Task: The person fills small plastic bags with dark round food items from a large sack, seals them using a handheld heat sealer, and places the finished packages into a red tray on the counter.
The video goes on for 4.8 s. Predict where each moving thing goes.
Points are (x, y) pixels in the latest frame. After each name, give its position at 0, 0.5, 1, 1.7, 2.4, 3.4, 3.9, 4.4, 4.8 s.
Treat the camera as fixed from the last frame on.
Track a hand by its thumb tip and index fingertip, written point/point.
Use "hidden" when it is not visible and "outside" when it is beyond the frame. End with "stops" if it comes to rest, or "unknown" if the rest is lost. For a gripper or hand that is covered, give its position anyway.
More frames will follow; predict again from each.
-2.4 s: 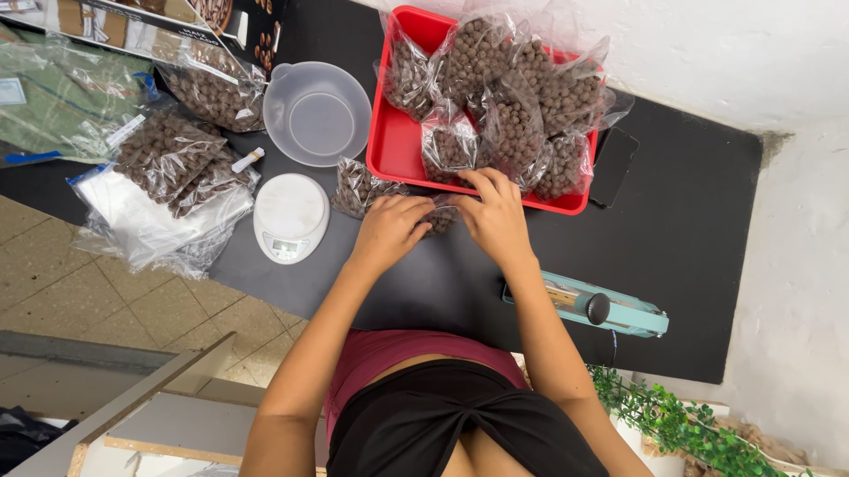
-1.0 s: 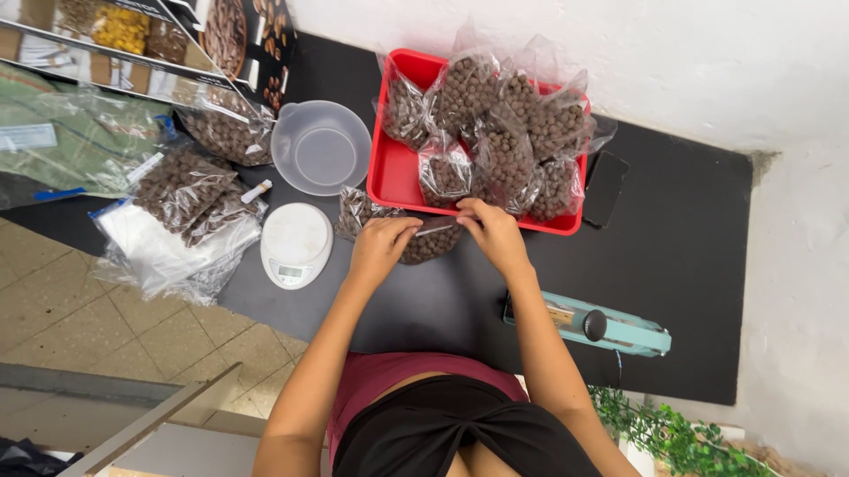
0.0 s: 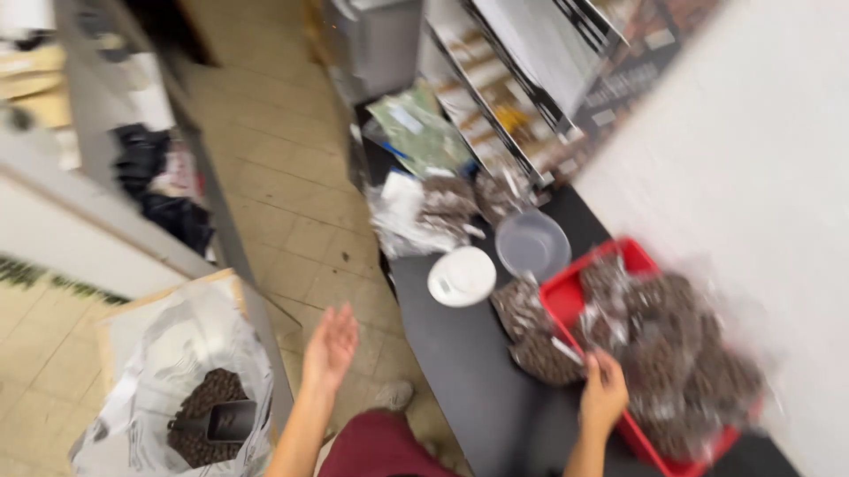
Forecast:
small clear bag of brown balls: (547, 358) (473, 348) (392, 338) (334, 443) (447, 394) (560, 411) outside outside outside
left hand: (330, 315)/(334, 307) (233, 363)/(249, 333) outside (297, 439)/(310, 420) (420, 357)/(431, 365) (553, 382)/(572, 378) (545, 469)/outside outside outside

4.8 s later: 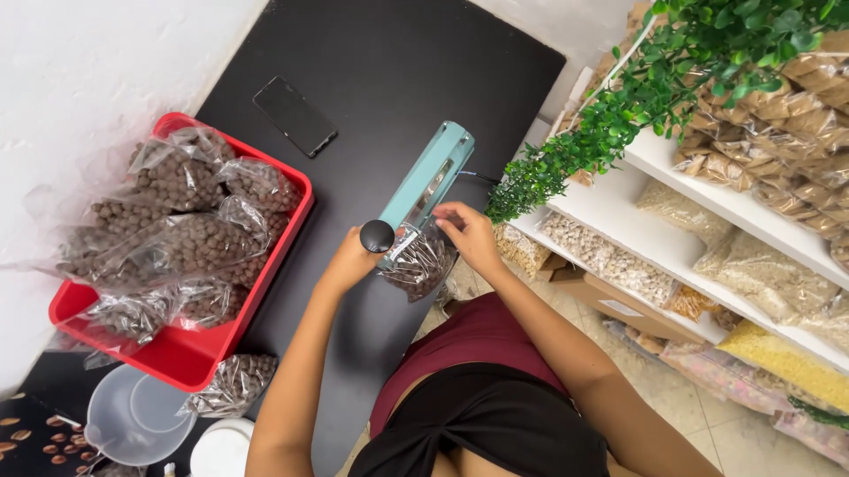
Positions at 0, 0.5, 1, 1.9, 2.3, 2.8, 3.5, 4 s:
small clear bag of brown balls: (419, 262) (421, 258) (429, 240) (435, 233) (435, 232) (428, 251) (438, 226) (440, 229)
teal heat sealer with black knob: (424, 189) (424, 189) (424, 189) (424, 189) (424, 189) (407, 193) (411, 186) (412, 184)
left hand: (396, 246)/(398, 239) (396, 238)/(398, 225) (392, 220)/(406, 210) (396, 208)/(408, 194) (395, 210)/(409, 194) (391, 211)/(408, 194) (395, 209)/(408, 189) (400, 210)/(414, 185)
right hand: (433, 222)/(431, 210) (428, 295)/(446, 227) (443, 271)/(447, 211) (455, 257)/(453, 201) (455, 257)/(457, 201) (403, 219)/(390, 202) (341, 263)/(335, 225) (339, 260)/(335, 226)

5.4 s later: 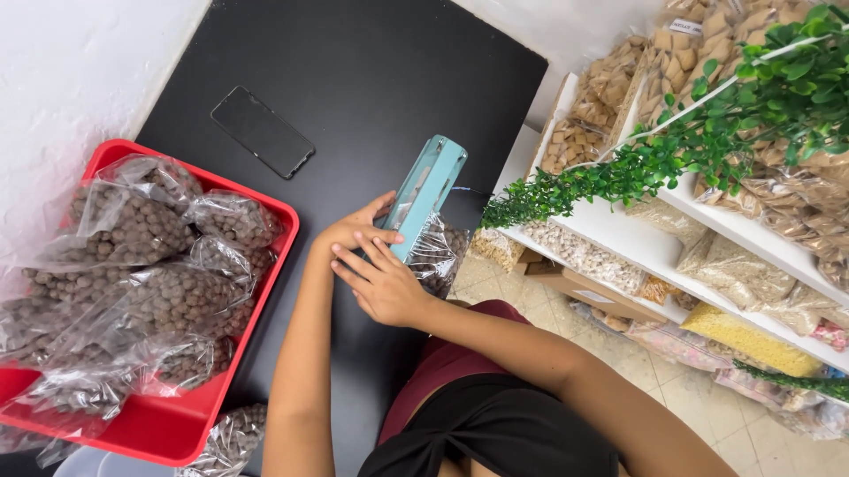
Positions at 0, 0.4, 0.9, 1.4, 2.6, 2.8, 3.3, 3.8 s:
teal heat sealer with black knob: (418, 208) (415, 208) (418, 207) (431, 210) (425, 240) (422, 239) (419, 240) (414, 241)
left hand: (405, 244)/(393, 193) (403, 242)/(392, 197) (403, 237)/(392, 194) (376, 237)/(380, 223) (377, 267)/(374, 264) (375, 267)/(372, 261) (374, 265)/(368, 258) (390, 241)/(383, 231)
right hand: (351, 286)/(328, 262) (351, 286)/(328, 263) (349, 289)/(350, 282) (364, 282)/(372, 288) (406, 246)/(408, 227) (403, 255)/(405, 240) (407, 262)/(406, 239) (418, 245)/(413, 217)

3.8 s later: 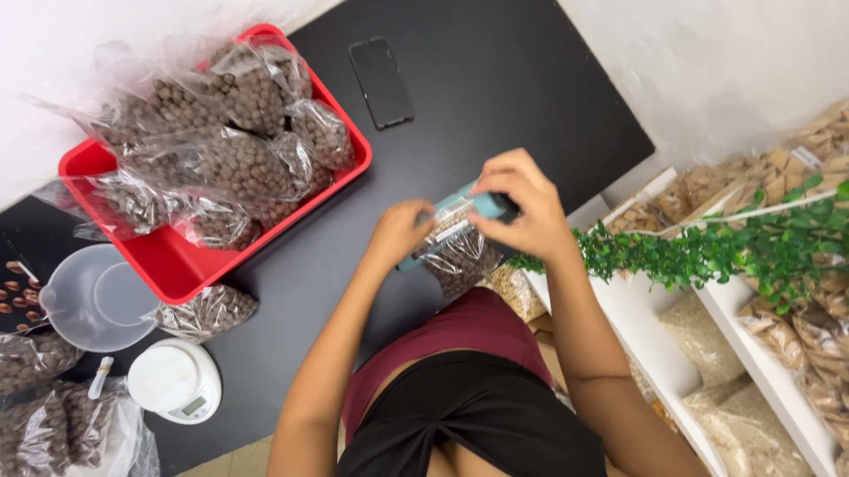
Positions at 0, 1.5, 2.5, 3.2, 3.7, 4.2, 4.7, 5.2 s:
small clear bag of brown balls: (460, 260) (459, 258) (460, 266) (323, 326) (233, 337) (227, 339) (245, 329) (234, 333)
teal heat sealer with black knob: (462, 215) (493, 194) (455, 216) (469, 206) stops
left hand: (435, 223)/(433, 212) (457, 225)/(464, 212) (448, 281)/(452, 270) (316, 347)/(317, 344) (219, 324)/(222, 320) (159, 381)/(155, 374) (195, 335)/(202, 330) (244, 371)/(194, 342)
right hand: (463, 216)/(473, 191) (646, 109)/(691, 78) (500, 204)/(519, 148) (409, 254)/(411, 219) (409, 263)/(411, 218) (319, 300)/(314, 290) (267, 313)/(262, 291) (276, 350)/(256, 307)

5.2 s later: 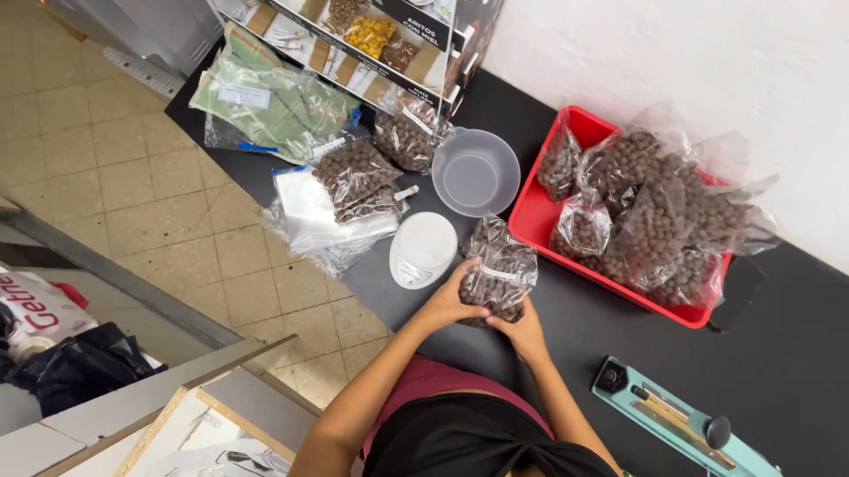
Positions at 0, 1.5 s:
small clear bag of brown balls: (499, 284) (313, 102)
left hand: (494, 316)/(480, 257) (310, 117)/(284, 82)
right hand: (486, 318)/(508, 282) (602, 309)/(584, 290)

